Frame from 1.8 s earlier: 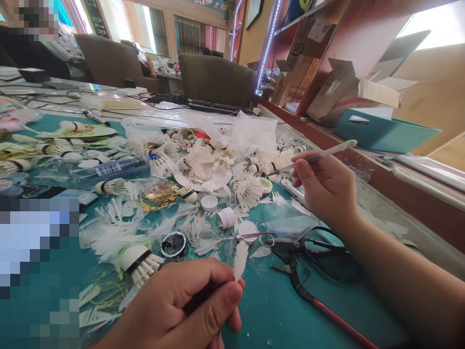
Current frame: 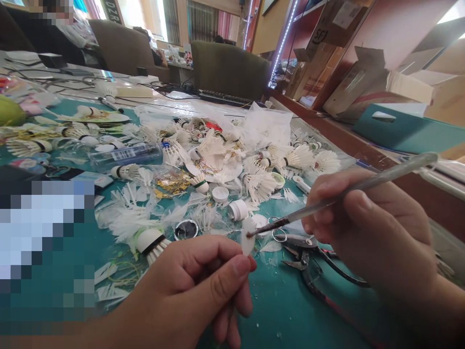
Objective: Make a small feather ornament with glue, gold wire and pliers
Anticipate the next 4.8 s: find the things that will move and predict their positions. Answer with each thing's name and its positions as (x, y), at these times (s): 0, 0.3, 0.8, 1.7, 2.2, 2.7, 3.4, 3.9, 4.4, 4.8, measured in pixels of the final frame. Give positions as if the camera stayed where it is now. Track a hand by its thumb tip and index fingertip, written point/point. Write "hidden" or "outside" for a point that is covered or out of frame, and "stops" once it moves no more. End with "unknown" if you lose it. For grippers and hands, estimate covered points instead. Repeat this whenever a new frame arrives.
white feather petal on a wire stem: (248, 238) (248, 239) (248, 236) (250, 237) (251, 245) (242, 236) (242, 231) stops
thin paintbrush with clear handle: (340, 197) (343, 199) (333, 203) (340, 153) (318, 160) (369, 145) (313, 194) (318, 200) (316, 193) (319, 188)
left hand: (262, 256)/(248, 303) (258, 257)/(247, 303) (259, 252)/(247, 300) (276, 257)/(247, 307) (278, 265)/(259, 315) (276, 260)/(257, 294) (268, 248)/(252, 287) (267, 247)/(253, 287) (267, 248)/(252, 289) (259, 250)/(250, 291)
right hand: (345, 196)/(322, 195) (348, 200)/(323, 198) (341, 197)/(320, 197) (316, 159)/(309, 159) (302, 165)/(298, 168) (358, 141)/(352, 144) (322, 185)/(306, 187) (329, 193)/(310, 194) (325, 192)/(310, 190) (324, 187)/(309, 185)

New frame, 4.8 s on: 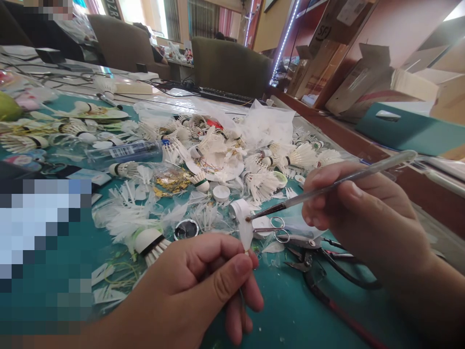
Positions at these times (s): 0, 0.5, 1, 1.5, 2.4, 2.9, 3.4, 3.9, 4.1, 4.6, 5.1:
white feather petal on a wire stem: (246, 234) (246, 234) (238, 227) (234, 222) (234, 224) (234, 223) (236, 224) (237, 226) stops
thin paintbrush with clear handle: (329, 188) (341, 197) (342, 221) (336, 227) (335, 219) (339, 227) (336, 224) (334, 212) (333, 204) (336, 212) (338, 224)
left hand: (264, 254)/(254, 297) (275, 252)/(256, 297) (254, 240)/(249, 270) (260, 231)/(246, 274) (255, 238)/(247, 276) (249, 240)/(244, 282) (253, 238)/(245, 284) (264, 242)/(247, 285) (270, 249)/(248, 294) (267, 248)/(246, 288) (267, 251)/(248, 285)
right hand: (334, 187)/(317, 185) (355, 195)/(333, 196) (376, 228)/(339, 223) (335, 234)/(310, 237) (340, 233)/(313, 231) (358, 239)/(325, 239) (351, 232)/(318, 232) (352, 218)/(318, 217) (346, 207)/(317, 203) (348, 214)/(318, 216) (360, 223)/(327, 227)

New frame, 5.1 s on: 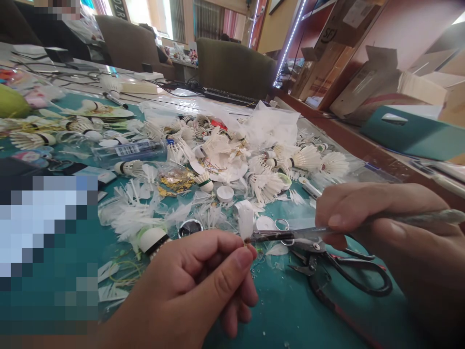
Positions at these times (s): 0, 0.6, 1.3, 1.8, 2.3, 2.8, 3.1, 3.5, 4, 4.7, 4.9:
thin paintbrush with clear handle: (350, 228) (342, 210) (340, 214) (338, 204) (335, 202) (336, 198) (335, 199) (334, 206) (335, 202) (337, 219) (334, 201)
left hand: (274, 253)/(255, 287) (273, 254)/(256, 286) (276, 256)/(258, 280) (275, 257)/(256, 285) (273, 252)/(253, 292) (275, 249)/(253, 290) (273, 252)/(251, 288) (273, 252)/(253, 288) (272, 250)/(252, 289) (272, 249)/(252, 289) (265, 246)/(252, 289)
right hand: (374, 227)/(338, 230) (359, 210)/(326, 209) (362, 208)/(324, 208) (363, 203)/(325, 202) (364, 196)/(324, 197) (364, 189)/(326, 192) (362, 191)/(323, 195) (363, 197)/(324, 201) (365, 192)/(326, 198) (366, 200)/(326, 210) (364, 192)/(324, 198)

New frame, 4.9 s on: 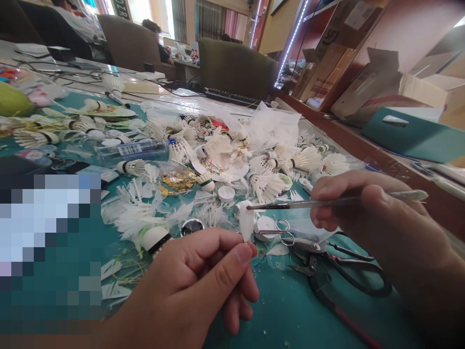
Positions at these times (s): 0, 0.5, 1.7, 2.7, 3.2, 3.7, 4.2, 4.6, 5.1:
thin paintbrush with clear handle: (336, 202) (334, 210) (330, 197) (313, 207) (315, 203) (312, 208) (316, 199) (314, 211) (312, 209)
left hand: (268, 245)/(255, 287) (253, 236)/(252, 285) (269, 248)/(253, 289) (271, 243)/(254, 290) (271, 245)/(254, 286) stops
right hand: (366, 193)/(326, 199) (365, 193)/(325, 203) (369, 177)/(325, 193) (342, 193)/(306, 201) (350, 186)/(311, 197) (344, 191)/(305, 201) (350, 182)/(312, 195) (349, 185)/(309, 204) (348, 185)/(308, 202)

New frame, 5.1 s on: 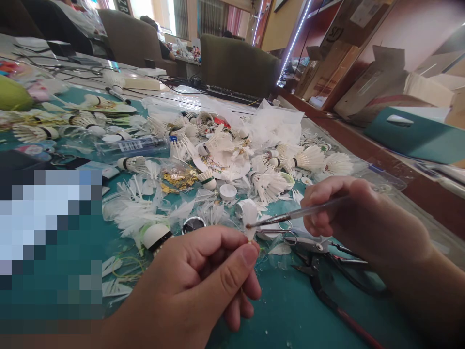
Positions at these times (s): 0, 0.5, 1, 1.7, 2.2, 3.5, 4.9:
thin paintbrush with clear handle: (318, 208) (318, 199) (321, 196) (322, 206) (323, 207) (323, 201) (324, 198)
left hand: (274, 248)/(259, 280) (277, 249)/(258, 284) (278, 249)/(261, 281) (270, 245)/(256, 281) (265, 245)/(256, 283) (265, 227)/(257, 259) (260, 237)/(254, 279)
right hand: (357, 183)/(314, 201) (355, 183)/(316, 194) (359, 180)/(321, 191) (356, 180)/(319, 201) (357, 182)/(318, 202) (363, 179)/(324, 196) (360, 177)/(320, 191)

